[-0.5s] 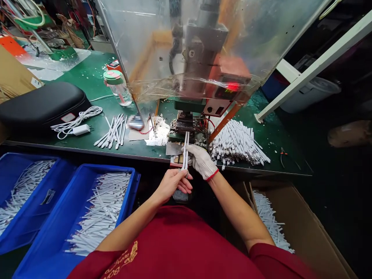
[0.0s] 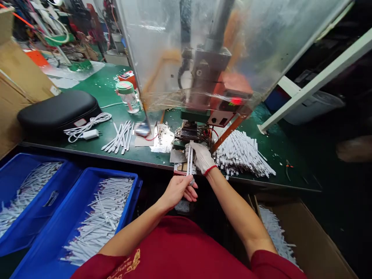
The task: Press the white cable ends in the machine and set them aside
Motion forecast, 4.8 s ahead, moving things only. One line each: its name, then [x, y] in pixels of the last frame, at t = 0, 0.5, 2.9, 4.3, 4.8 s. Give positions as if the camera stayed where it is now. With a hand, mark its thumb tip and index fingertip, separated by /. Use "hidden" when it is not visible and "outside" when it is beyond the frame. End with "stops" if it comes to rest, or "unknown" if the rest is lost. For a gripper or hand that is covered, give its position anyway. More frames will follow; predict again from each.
pair of short white cables: hidden hidden [273, 137] [191, 159] [190, 157]
left hand: [195, 174]/[197, 187] [194, 173]/[198, 187] [174, 177]/[176, 175] [194, 181]/[195, 185] [194, 177]/[195, 187]
right hand: [190, 141]/[188, 145] [188, 142]/[188, 146] [271, 128]/[271, 135] [190, 158]/[190, 165] [189, 156]/[188, 161]

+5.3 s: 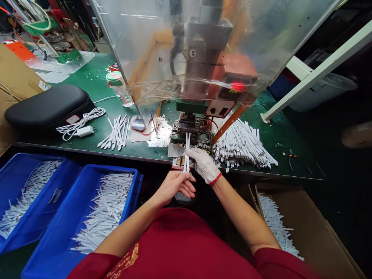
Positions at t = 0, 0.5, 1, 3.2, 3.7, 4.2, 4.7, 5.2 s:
pair of short white cables: hidden hidden hidden [284, 131] [214, 162] [205, 157] [188, 153] [187, 152]
left hand: [192, 171]/[195, 181] [191, 168]/[195, 181] [189, 166]/[197, 179] [147, 172]/[152, 168] [206, 182]/[202, 194] [198, 184]/[194, 193] [190, 176]/[190, 181] [189, 172]/[192, 183]
right hand: [186, 150]/[186, 155] [186, 135]/[184, 139] [185, 137]/[183, 140] [270, 140]/[269, 141] [208, 168]/[205, 176] [196, 168]/[195, 175] [187, 151]/[183, 157] [185, 149]/[182, 155]

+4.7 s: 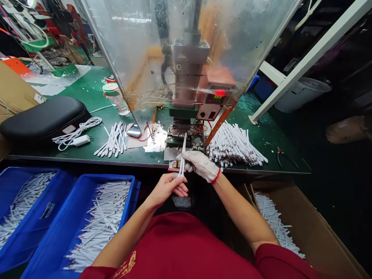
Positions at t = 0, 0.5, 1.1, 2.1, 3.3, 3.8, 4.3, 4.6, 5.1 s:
pair of short white cables: hidden hidden hidden hidden hidden hidden [268, 126] [275, 112] [203, 163]
left hand: [185, 177]/[186, 182] [185, 172]/[188, 184] [185, 170]/[190, 181] [184, 168]/[191, 181] unknown
right hand: [181, 153]/[178, 159] [180, 151]/[177, 158] [180, 149]/[178, 153] [179, 140]/[179, 142] [238, 147]/[235, 144] [247, 135]/[249, 141] [266, 124]/[269, 128] [269, 112]/[271, 117] [206, 144]/[209, 149]

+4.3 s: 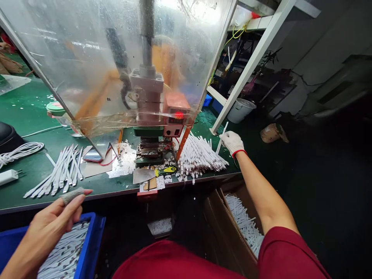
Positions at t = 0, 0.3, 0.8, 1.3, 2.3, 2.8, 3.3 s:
pair of short white cables: [222, 138] [221, 129] [172, 180] [164, 181] [154, 175] stops
right hand: [220, 136]/[223, 139] [217, 129]/[220, 132] [173, 161]/[177, 165] [164, 165]/[168, 170] [152, 168]/[151, 175] [150, 165]/[151, 171] [151, 164]/[151, 169]

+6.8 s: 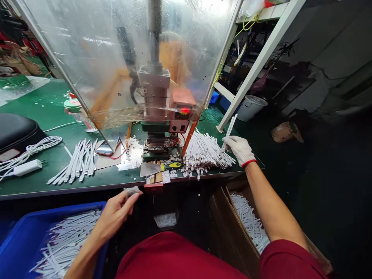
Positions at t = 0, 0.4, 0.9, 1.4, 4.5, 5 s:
pair of short white cables: hidden [187, 162] [172, 168] [157, 169] hidden hidden
left hand: [140, 195]/[142, 195] [181, 187]/[182, 192] [172, 193]/[172, 201] [162, 189]/[165, 195] [67, 187]/[79, 189] [94, 174]/[89, 179]

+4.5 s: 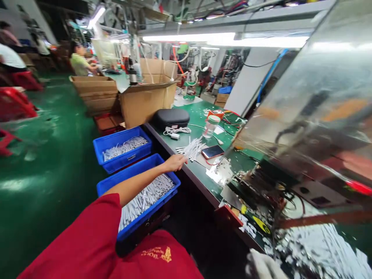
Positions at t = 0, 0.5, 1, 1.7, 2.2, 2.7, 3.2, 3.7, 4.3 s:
pair of short white cables: hidden hidden hidden hidden outside outside [289, 257] [272, 240] [250, 212]
left hand: [187, 158]/[188, 164] [197, 163]/[193, 163] [203, 221]/[192, 221] [203, 228]/[194, 228] [199, 230]/[191, 230] [221, 253]/[209, 253] [272, 259]/[267, 267] [253, 258]/[248, 263] [245, 234]/[241, 242]

